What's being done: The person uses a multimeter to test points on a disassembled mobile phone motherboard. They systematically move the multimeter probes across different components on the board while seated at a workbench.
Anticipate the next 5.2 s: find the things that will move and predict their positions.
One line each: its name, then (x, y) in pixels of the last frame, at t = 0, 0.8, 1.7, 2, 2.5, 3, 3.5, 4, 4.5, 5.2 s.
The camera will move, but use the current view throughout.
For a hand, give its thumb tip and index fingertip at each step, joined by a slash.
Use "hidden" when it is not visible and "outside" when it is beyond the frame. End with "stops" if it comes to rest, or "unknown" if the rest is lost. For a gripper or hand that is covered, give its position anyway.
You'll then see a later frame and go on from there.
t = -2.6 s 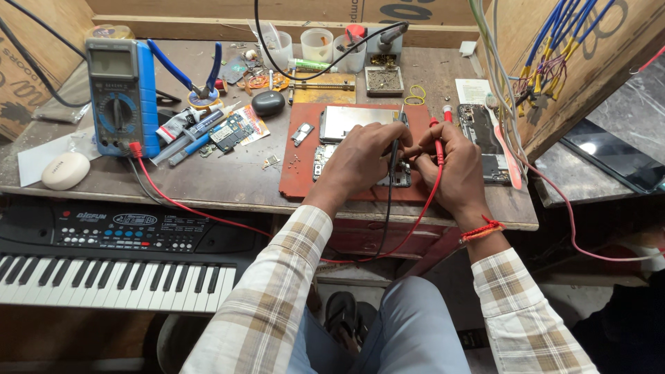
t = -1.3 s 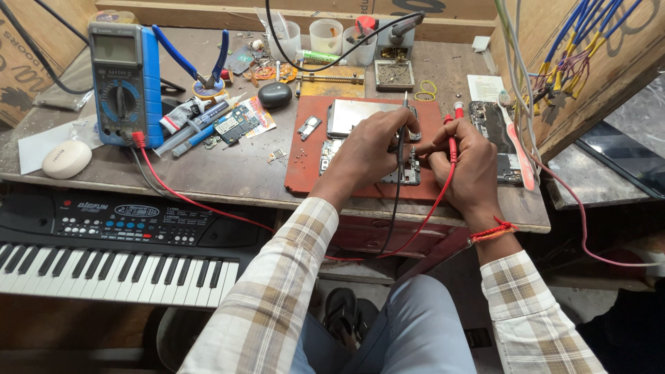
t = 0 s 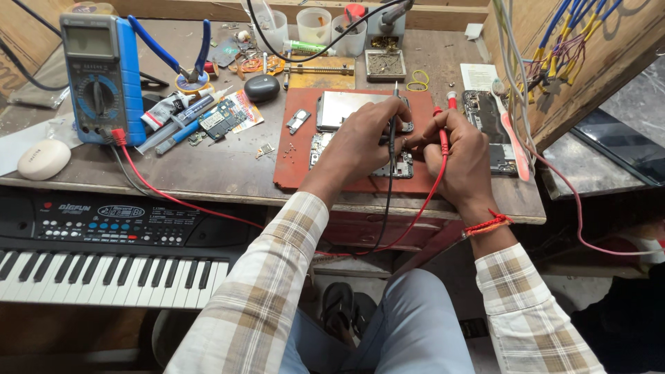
red multimeter probe: (442, 133) (450, 131) (455, 124) stops
right hand: (434, 144)/(428, 137) (432, 122)/(431, 116) (427, 130)/(427, 130) stops

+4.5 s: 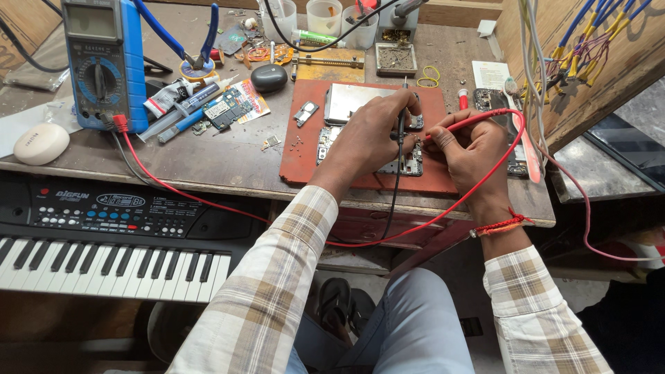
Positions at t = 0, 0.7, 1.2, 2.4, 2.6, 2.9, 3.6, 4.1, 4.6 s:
red multimeter probe: (464, 123) (464, 123) (472, 109) (458, 144) (452, 151) (444, 153) (489, 143) (456, 140) (458, 136)
left hand: (417, 141)/(409, 113) (417, 141)/(409, 113) (414, 140)/(410, 115) (417, 134)/(411, 111) (416, 135)/(410, 111) (409, 130)/(412, 109) (403, 131)/(409, 113) (414, 133)/(409, 113) (414, 133)/(411, 111)
right hand: (434, 127)/(436, 127) (434, 127)/(437, 127) (451, 127)/(437, 131) (438, 137)/(422, 137) (435, 140)/(422, 139) (430, 136)/(422, 137) (479, 117)/(452, 123) (424, 134)/(427, 131) (423, 137)/(426, 134)

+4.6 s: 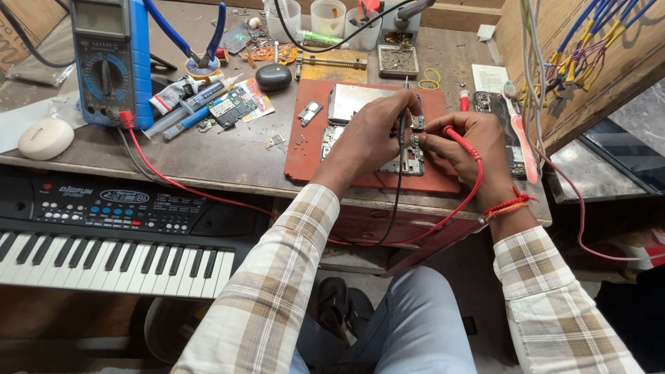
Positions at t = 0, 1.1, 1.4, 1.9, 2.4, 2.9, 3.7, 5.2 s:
red multimeter probe: (457, 138) (449, 129) (447, 130) (474, 139) (468, 131) (460, 125) (466, 127) (445, 134)
black multimeter probe: (402, 123) (404, 122) (401, 121) (392, 113) (371, 96) (279, 116) (310, 118) (326, 131)
left hand: (414, 134)/(411, 113) (416, 131)/(413, 111) (414, 134)/(411, 114) (407, 110)/(404, 108) (393, 81)/(402, 75) (281, 111)/(283, 97) (320, 100)/(326, 101) (339, 106)/(342, 110)
right hand: (423, 139)/(426, 136) (424, 142)/(430, 131) (422, 141)/(428, 129) (453, 110)/(445, 108) (445, 109)/(467, 109) (431, 114)/(439, 105) (452, 114)/(438, 101) (428, 119)/(417, 121)

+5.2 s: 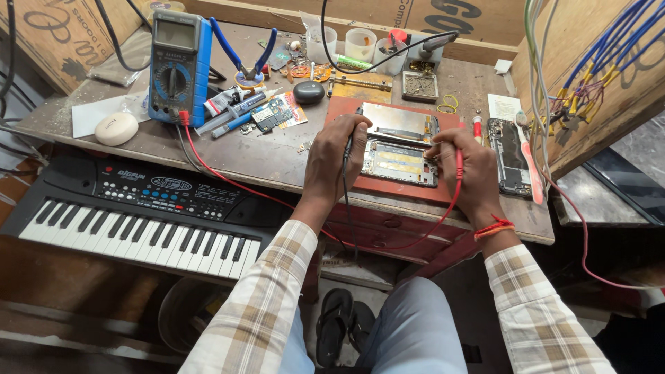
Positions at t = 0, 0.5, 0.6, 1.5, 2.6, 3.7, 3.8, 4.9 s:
red multimeter probe: (459, 156) (455, 158) (451, 157) (453, 154) (415, 141) (402, 133) (409, 128) (401, 130)
black multimeter probe: (349, 143) (351, 137) (352, 139) (355, 141) (360, 136) stops
right hand: (444, 140)/(434, 142) (441, 145)/(435, 146) (438, 148)/(433, 151) (437, 145)/(435, 148) (394, 143)/(394, 135) (398, 150)/(388, 139) (398, 140)/(392, 131) (392, 148)/(393, 139)

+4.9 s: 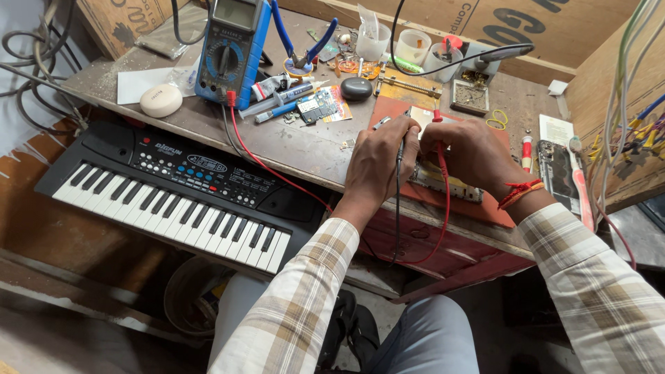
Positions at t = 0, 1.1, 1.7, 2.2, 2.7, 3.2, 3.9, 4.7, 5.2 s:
red multimeter probe: (439, 140) (450, 148) (439, 145) (457, 143) (446, 147) (444, 146) (437, 157) (538, 165) (506, 170)
right hand: (426, 157)/(429, 148) (433, 163)/(428, 153) (436, 166)/(426, 155) (440, 157)/(437, 147) (438, 165)/(426, 152) (435, 161)/(426, 149) (432, 175)/(424, 162) (523, 144)/(506, 148) (495, 157)/(480, 161)

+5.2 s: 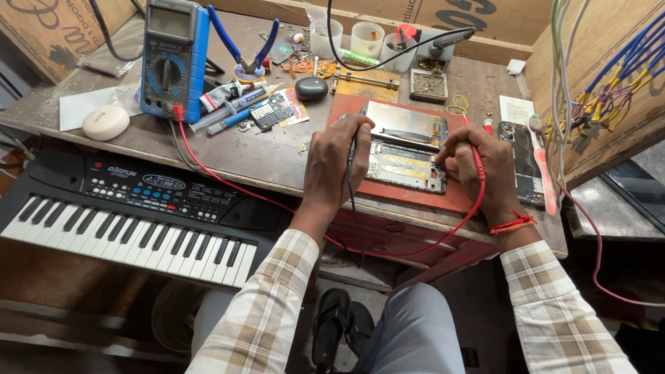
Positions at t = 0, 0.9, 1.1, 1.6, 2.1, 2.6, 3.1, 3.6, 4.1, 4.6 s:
red multimeter probe: (475, 154) (476, 149) (485, 146) (496, 152) (487, 142) (487, 142) (496, 143) (495, 143) (496, 140) (484, 139)
black multimeter probe: (354, 141) (327, 135) (323, 137) (313, 134) (306, 134) (303, 139) (308, 141) (311, 143) (311, 157) (336, 172)
left hand: (366, 124)/(368, 126) (336, 112)/(347, 115) (333, 112)/(344, 116) (323, 121)/(330, 112) (313, 115)/(326, 112) (309, 115)/(324, 120) (317, 119)/(329, 120) (320, 121)/(332, 125) (327, 138)/(339, 150) (359, 146)/(360, 182)
right hand: (462, 141)/(449, 148) (462, 138)/(450, 141) (474, 128)/(466, 122) (488, 123)/(472, 115) (475, 124)/(476, 107) (470, 124)/(471, 105) (471, 124)/(474, 110) (470, 127)/(465, 121) (477, 124)/(475, 124) (460, 131)/(467, 129)

